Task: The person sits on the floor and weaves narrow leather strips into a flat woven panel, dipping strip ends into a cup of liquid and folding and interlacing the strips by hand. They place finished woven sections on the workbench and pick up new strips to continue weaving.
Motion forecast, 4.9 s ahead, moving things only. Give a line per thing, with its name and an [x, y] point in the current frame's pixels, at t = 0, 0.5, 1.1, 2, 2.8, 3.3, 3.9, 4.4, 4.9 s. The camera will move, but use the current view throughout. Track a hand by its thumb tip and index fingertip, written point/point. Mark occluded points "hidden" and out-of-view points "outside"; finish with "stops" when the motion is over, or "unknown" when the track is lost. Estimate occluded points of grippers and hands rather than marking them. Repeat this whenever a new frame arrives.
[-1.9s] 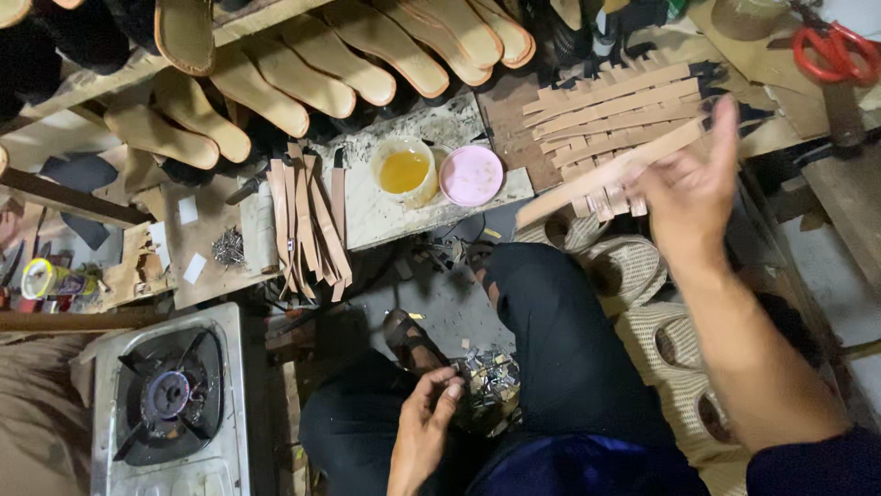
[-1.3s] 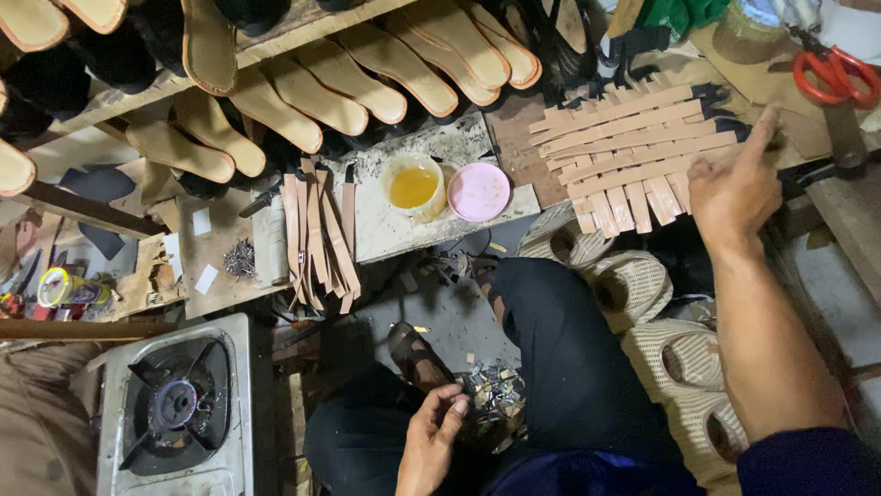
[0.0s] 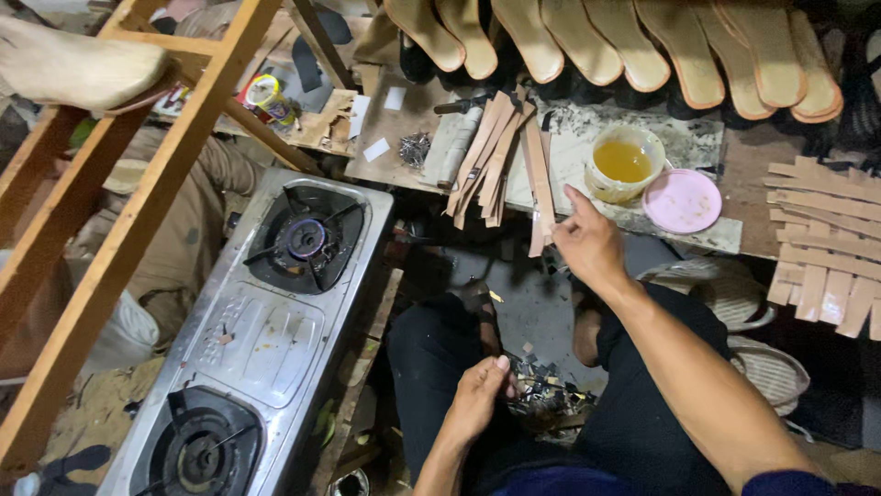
tan leather strip with black tip: [540, 176] [560, 173] [547, 269] [516, 394] [529, 400] [532, 406] [566, 345] [502, 323] [497, 322]
left hand: [504, 360]/[512, 383] [567, 319]/[573, 324] [522, 233]/[525, 217] [518, 339]/[523, 329] [528, 355]/[543, 337] [522, 368]/[538, 346] [573, 401]/[576, 397] [520, 337]/[520, 343] [520, 338]/[523, 343]
right hand: [555, 229]/[567, 186] [579, 221]/[592, 183] [580, 339]/[590, 296] [606, 204]/[621, 198] [572, 341]/[544, 319] [578, 336]/[566, 310] [573, 350]/[595, 289] [575, 385]/[554, 360] [578, 381]/[546, 361]

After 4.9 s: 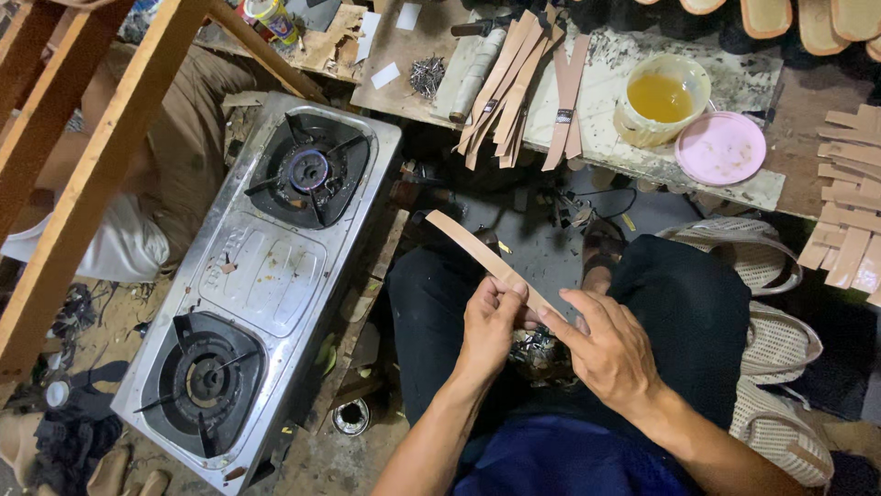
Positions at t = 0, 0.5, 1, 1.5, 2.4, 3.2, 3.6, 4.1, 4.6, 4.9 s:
tan leather strip with black tip: [496, 266] [495, 268] [592, 341] outside outside stops
left hand: [520, 285]/[523, 291] [511, 278]/[518, 282] [577, 383]/[568, 380] [563, 364]/[562, 344] [538, 365]/[537, 352] [548, 377]/[544, 359] [556, 375]/[549, 356] [556, 390]/[545, 371] [549, 403]/[545, 383] [558, 401]/[548, 385]
right hand: [575, 332]/[544, 310] [589, 335]/[563, 314] [620, 329]/[665, 258] outside outside [564, 374]/[574, 323] [560, 367]/[567, 317] [563, 379]/[569, 335] [566, 371]/[564, 333] [569, 375]/[567, 336]

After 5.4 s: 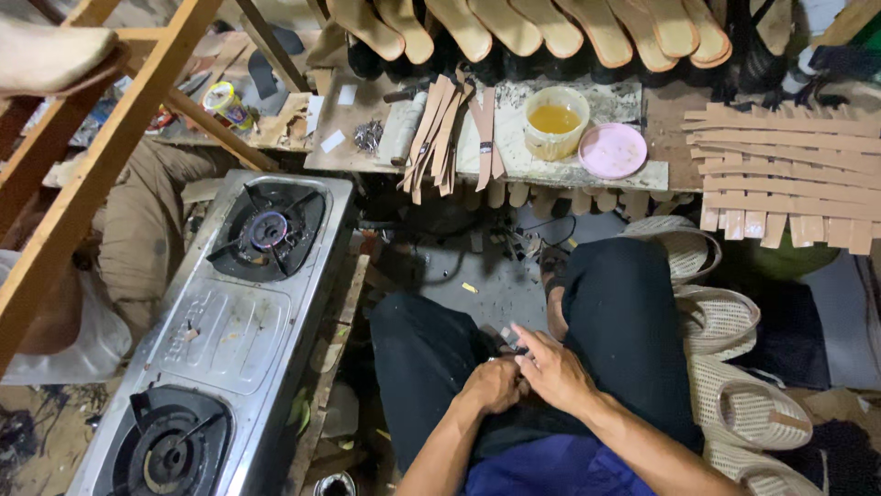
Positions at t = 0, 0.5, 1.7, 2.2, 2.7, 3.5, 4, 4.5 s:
tan leather strip with black tip: [487, 141] [487, 141] [486, 298] [465, 366] [443, 369] [469, 359] [481, 355] [482, 361]
left hand: [522, 387]/[518, 381] [527, 379]/[523, 371] [449, 284]/[469, 266] [453, 313]/[464, 303] [421, 328]/[426, 311] [469, 309]/[480, 298] [487, 326]/[498, 304] [488, 343]/[496, 320]
right hand: [521, 360]/[515, 326] [518, 351]/[516, 320] [545, 337]/[548, 305] [575, 183]/[581, 152] [551, 130]/[565, 95] [501, 301]/[494, 279] [508, 305]/[490, 283] [508, 318]/[487, 303]

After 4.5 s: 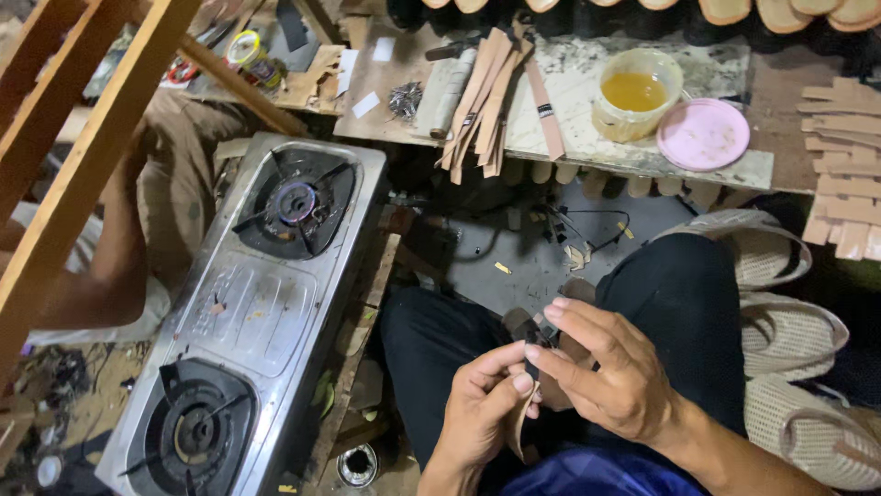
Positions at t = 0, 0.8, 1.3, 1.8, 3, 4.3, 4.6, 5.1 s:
tan leather strip with black tip: [520, 411] [549, 358] [497, 341] [460, 308] [481, 323] outside outside hidden
left hand: [527, 379]/[538, 348] [546, 386]/[538, 340] [527, 379]/[521, 358] [489, 320]/[490, 320] [491, 331]/[500, 324] [538, 391]/[537, 377] [544, 382]/[543, 372] [558, 326]/[555, 314]
right hand: [556, 360]/[533, 346] [555, 362]/[582, 294] [627, 135]/[649, 102] [580, 263]/[577, 246] [575, 349]/[541, 338] outside outside unknown

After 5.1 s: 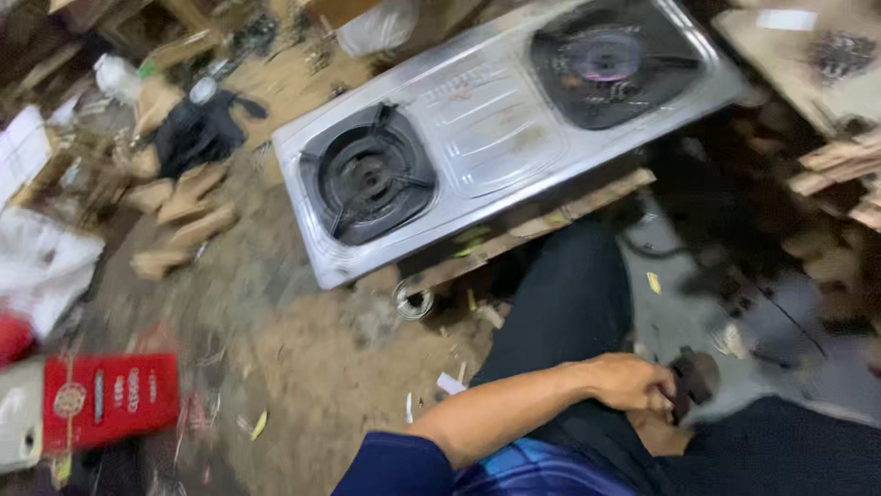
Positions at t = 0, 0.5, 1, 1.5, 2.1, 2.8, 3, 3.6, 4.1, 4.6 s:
tan leather strip with black tip: outside outside outside outside outside [685, 407] [680, 417] [616, 400] [604, 439] [623, 428]
left hand: [671, 411]/[673, 398] [664, 421]/[669, 409] [643, 435]/[650, 429] [649, 440]/[649, 430] [643, 441]/[646, 433] [671, 298]/[673, 272] [661, 310]/[647, 270] [635, 315]/[647, 311] [639, 385]/[645, 365] [659, 374]/[665, 357]

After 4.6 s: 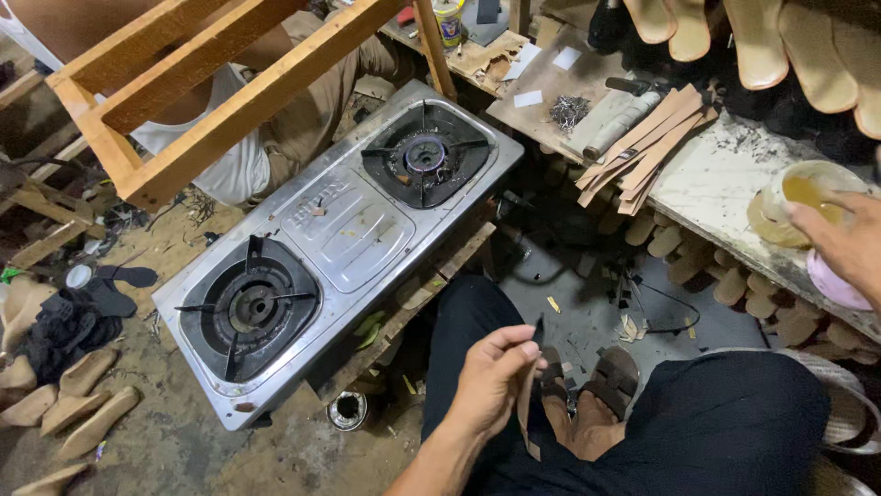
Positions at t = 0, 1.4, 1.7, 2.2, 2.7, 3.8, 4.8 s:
tan leather strip with black tip: [524, 402] [575, 447] [578, 439] [609, 400] [567, 378] [562, 355] [605, 391]
left hand: [530, 347]/[533, 334] [572, 399]/[588, 379] [567, 377]/[578, 355] [606, 451]/[607, 449] [572, 410]/[572, 419] [573, 374]/[576, 379] [599, 446]/[603, 446]
right hand: [787, 212]/[850, 178] [631, 389]/[616, 361] [600, 420]/[615, 378] [619, 416]/[655, 360] [776, 254]/[808, 234] [626, 432]/[604, 399] [642, 456]/[654, 414]

